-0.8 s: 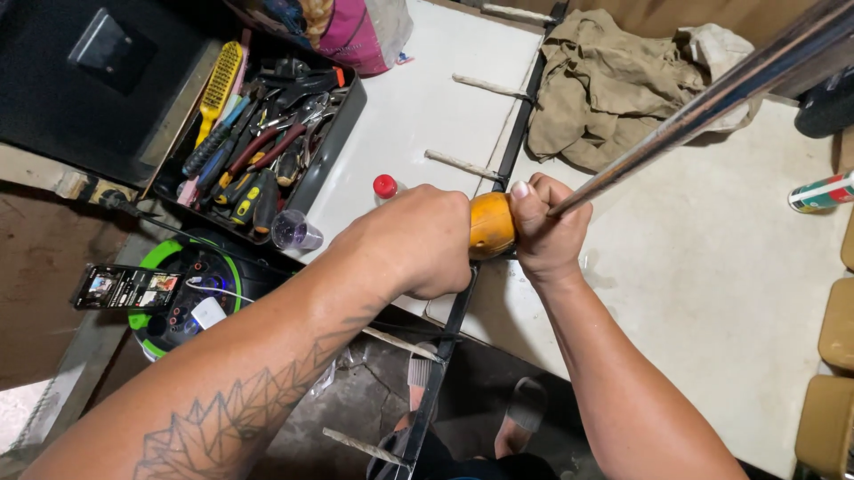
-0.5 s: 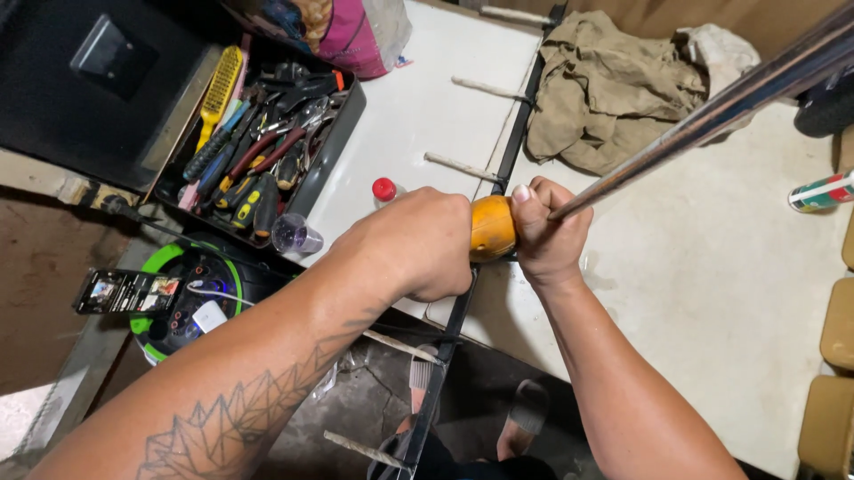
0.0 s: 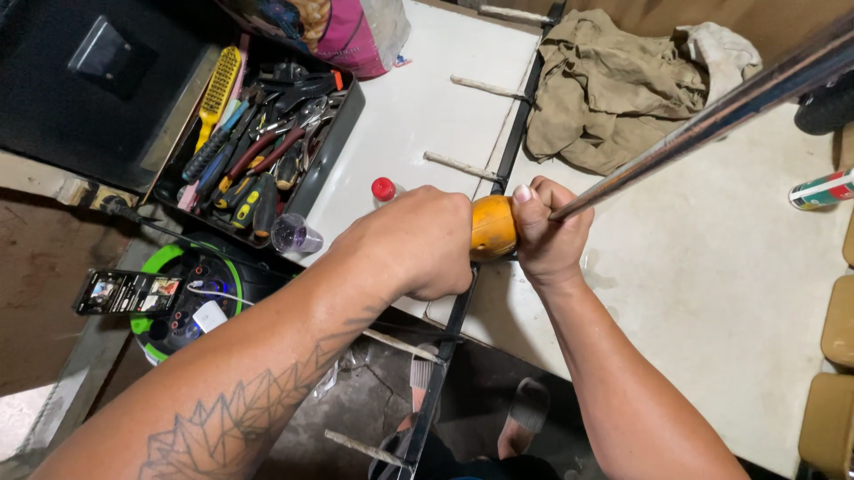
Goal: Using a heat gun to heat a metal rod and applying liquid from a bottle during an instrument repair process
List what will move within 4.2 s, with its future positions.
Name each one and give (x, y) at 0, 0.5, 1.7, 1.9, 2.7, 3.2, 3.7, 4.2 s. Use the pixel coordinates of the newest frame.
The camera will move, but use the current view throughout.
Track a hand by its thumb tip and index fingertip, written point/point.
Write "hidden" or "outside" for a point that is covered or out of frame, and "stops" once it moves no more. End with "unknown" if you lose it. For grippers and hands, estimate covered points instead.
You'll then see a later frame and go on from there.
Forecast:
long metal rod: (699, 129) (697, 135) (698, 140) (699, 141) (679, 124) (685, 132) (683, 136) (686, 141)

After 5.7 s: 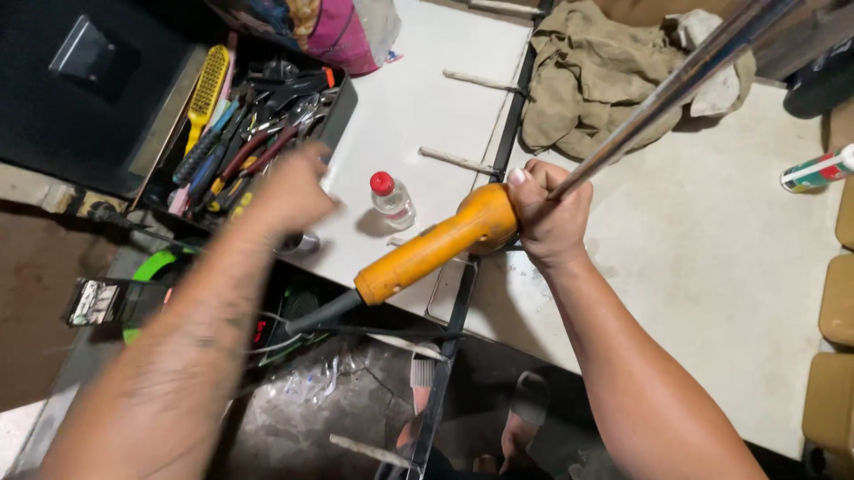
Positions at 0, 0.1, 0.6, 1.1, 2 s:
long metal rod: (664, 103) (681, 104) (638, 127) (621, 140) (614, 138)
small clear bottle with red cap: (392, 203) (392, 203) (415, 220) (362, 232) (356, 237)
left hand: (341, 208)/(328, 160) (394, 239)/(367, 170) (404, 215)/(409, 198) (427, 218)/(428, 208) (427, 221)/(424, 205)

